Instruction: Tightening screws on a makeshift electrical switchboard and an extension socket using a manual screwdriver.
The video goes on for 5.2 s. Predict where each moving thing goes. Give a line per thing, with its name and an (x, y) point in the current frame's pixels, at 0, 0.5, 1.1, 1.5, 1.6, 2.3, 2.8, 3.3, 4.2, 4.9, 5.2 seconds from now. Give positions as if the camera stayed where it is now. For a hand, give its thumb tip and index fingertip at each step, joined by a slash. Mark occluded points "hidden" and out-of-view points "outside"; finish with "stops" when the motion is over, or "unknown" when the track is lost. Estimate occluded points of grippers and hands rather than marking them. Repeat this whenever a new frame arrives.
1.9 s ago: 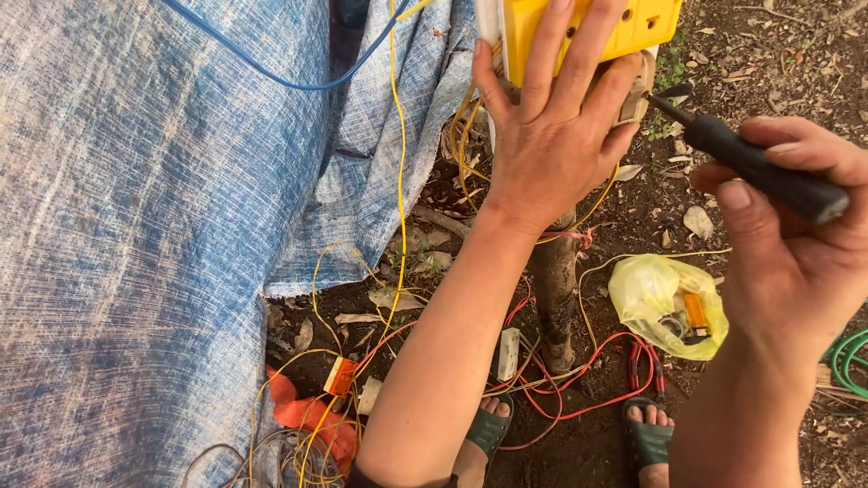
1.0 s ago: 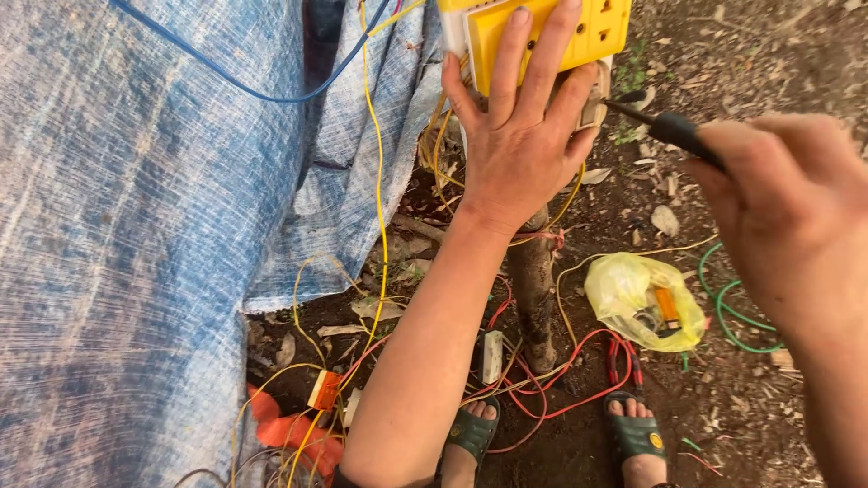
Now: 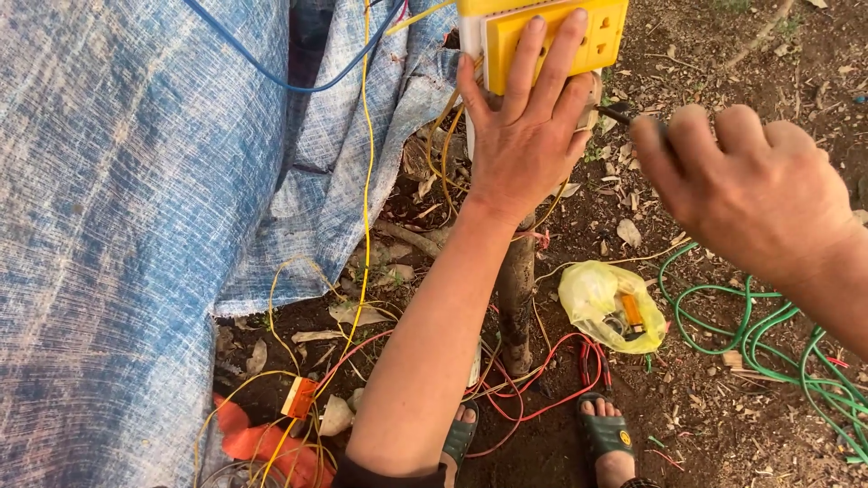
black-handled screwdriver: (627, 119) (645, 134) (666, 128) (668, 132) (673, 135) (648, 134) (658, 126) (661, 120) (635, 116) (625, 118) (630, 123)
right hand: (679, 123)/(670, 110) (667, 126)/(701, 135) (674, 120)/(694, 120) (676, 138)/(698, 136) (679, 140)/(695, 140) (668, 132)/(677, 127) (663, 119)/(692, 138) (670, 124)/(683, 127) (661, 136)/(683, 125) (683, 149)/(679, 116) (654, 149)/(679, 131)

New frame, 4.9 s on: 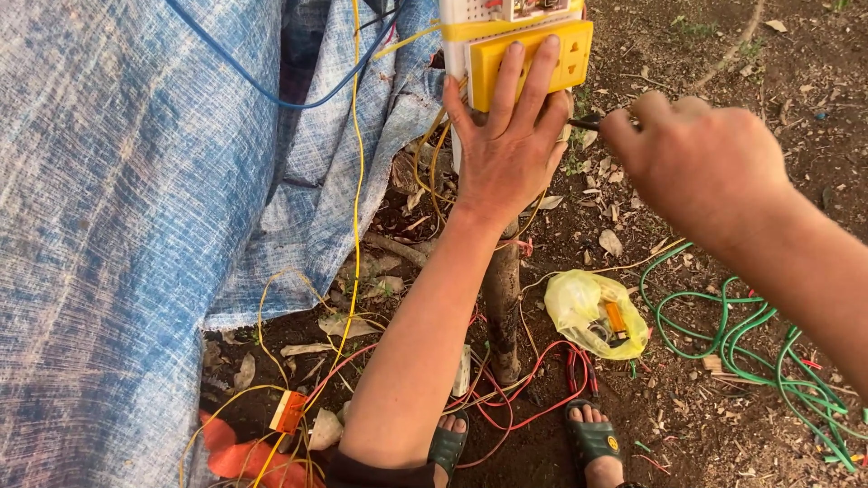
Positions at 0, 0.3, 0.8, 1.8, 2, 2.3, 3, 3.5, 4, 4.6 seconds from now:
black-handled screwdriver: (594, 126) (599, 131) (597, 128) (615, 134) (588, 132) (617, 137) stops
right hand: (646, 154)/(642, 124) (621, 153)/(642, 137) (616, 141)/(663, 163) (623, 139)/(663, 137) (638, 139)/(626, 116) (630, 137)/(646, 133) (614, 133)/(665, 149) (621, 143)/(657, 155) (629, 141)/(642, 127) (623, 142)/(650, 144)

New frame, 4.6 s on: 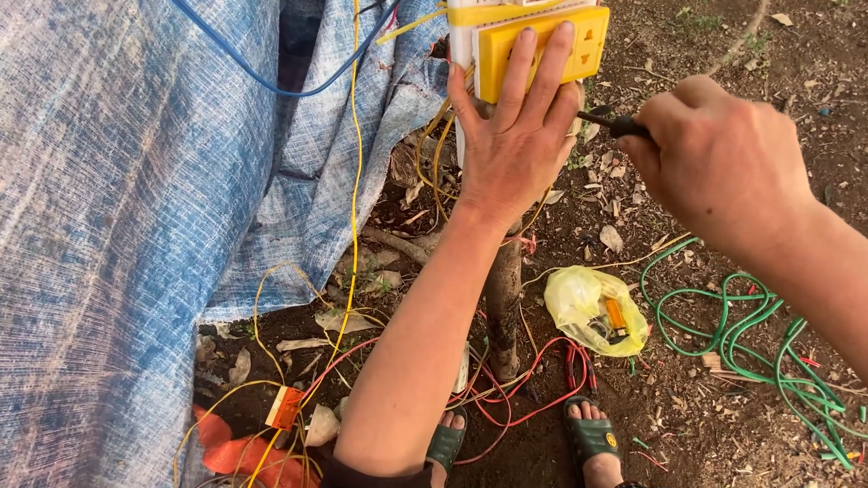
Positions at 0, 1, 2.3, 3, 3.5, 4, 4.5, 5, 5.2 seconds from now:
black-handled screwdriver: (629, 127) (633, 124) (602, 144) (601, 141) (607, 141) (616, 135) (639, 145) (623, 141) (608, 145)
left hand: (572, 105)/(565, 87) (574, 113)/(566, 83) (574, 113)/(568, 81) (576, 122)/(569, 82) (580, 128)/(570, 80) (579, 195)/(567, 178) (640, 219)/(649, 198) (628, 159)/(651, 156) (620, 164)/(628, 165)
right hand: (637, 131)/(665, 132) (645, 125)/(655, 108) (617, 146)/(651, 156) (642, 146)/(637, 131) (644, 144)/(652, 151) (649, 144)/(670, 143) (646, 151)/(687, 150) (645, 146)/(665, 130) (657, 166)/(651, 126)

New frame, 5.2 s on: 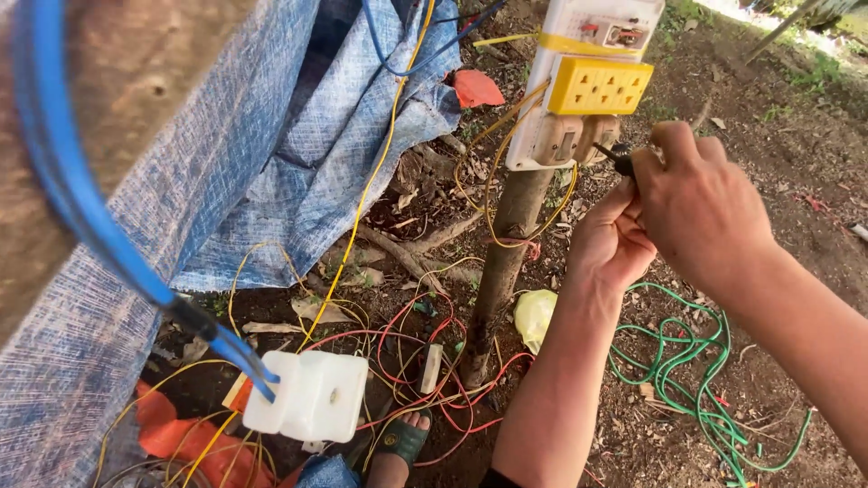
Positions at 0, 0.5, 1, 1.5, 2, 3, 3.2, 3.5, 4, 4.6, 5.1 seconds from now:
black-handled screwdriver: (625, 165) (640, 162) (657, 169) (669, 176) (657, 173) (674, 182) (674, 178) (667, 172) (673, 180) (657, 169) (658, 171)
left hand: (632, 181)/(638, 183) (643, 177)/(663, 159) (650, 180)/(666, 162) (656, 183)/(665, 161) (660, 189)/(669, 161) (656, 190)/(666, 162) (660, 190)/(666, 162) (661, 188)/(666, 159) (661, 188)/(674, 164) (662, 188)/(671, 168) (555, 172)/(529, 158)
right hand: (659, 189)/(660, 157) (670, 193)/(688, 159) (673, 196)/(710, 181) (693, 196)/(716, 170) (701, 207)/(701, 163) (706, 204)/(722, 182) (708, 199)/(728, 171) (711, 204)/(713, 156) (695, 198)/(712, 215) (694, 201)/(687, 157) (692, 195)/(695, 157)

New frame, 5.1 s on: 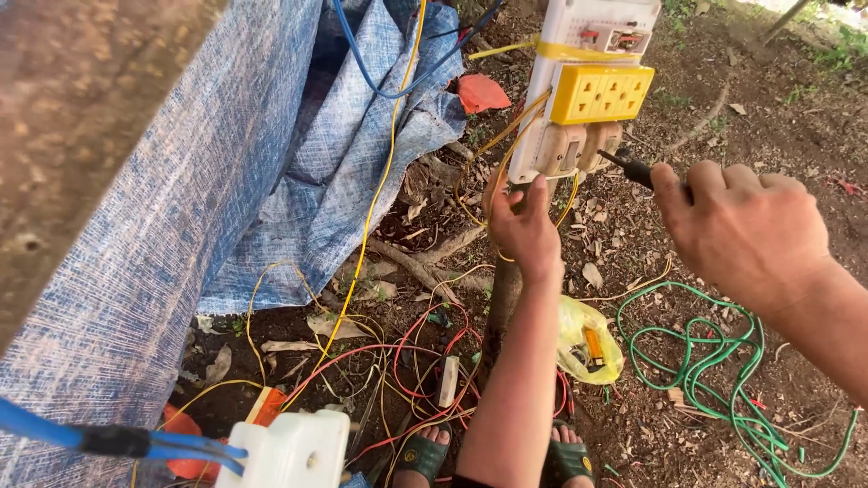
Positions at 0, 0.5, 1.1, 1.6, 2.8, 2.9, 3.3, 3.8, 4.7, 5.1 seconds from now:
black-handled screwdriver: (640, 174) (658, 171) (633, 158) (652, 163) (652, 157) (659, 159) (663, 161) (652, 173) (642, 160) (698, 203)
left hand: (539, 178)/(513, 164) (538, 175)/(527, 165) (542, 174)/(531, 167) (542, 172)/(532, 166) (541, 173)/(532, 165) (540, 173)/(530, 163) (544, 172)/(533, 163) (541, 171)/(531, 168) (538, 173)/(529, 165) (546, 223)/(526, 195)
right hand: (675, 196)/(676, 157) (671, 181)/(684, 178) (663, 189)/(670, 163) (673, 168)/(676, 158) (669, 160)/(695, 160) (660, 158)/(681, 181) (664, 162)/(689, 174) (656, 181)/(653, 162) (660, 167)/(669, 176) (703, 210)/(697, 189)

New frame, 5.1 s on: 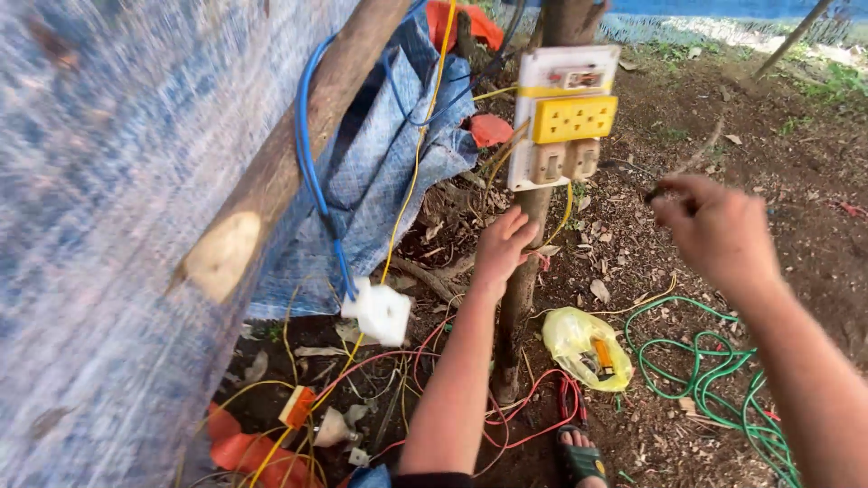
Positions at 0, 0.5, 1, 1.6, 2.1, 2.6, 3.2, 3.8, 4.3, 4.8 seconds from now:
black-handled screwdriver: (656, 198) (588, 317) (580, 303) (616, 187) (612, 165) (607, 158) (624, 164) (615, 169) (630, 176) (630, 180)
left hand: (533, 228)/(518, 207) outside/(398, 482) outside outside unknown
right hand: (659, 203)/(655, 186) (584, 323)/(586, 315) (582, 316)/(581, 295) (620, 189)/(618, 175) (618, 165)/(618, 154) (622, 163)/(645, 182) (628, 162)/(646, 187) (637, 188)/(650, 175) (646, 185)/(657, 184) (634, 180)/(653, 198)

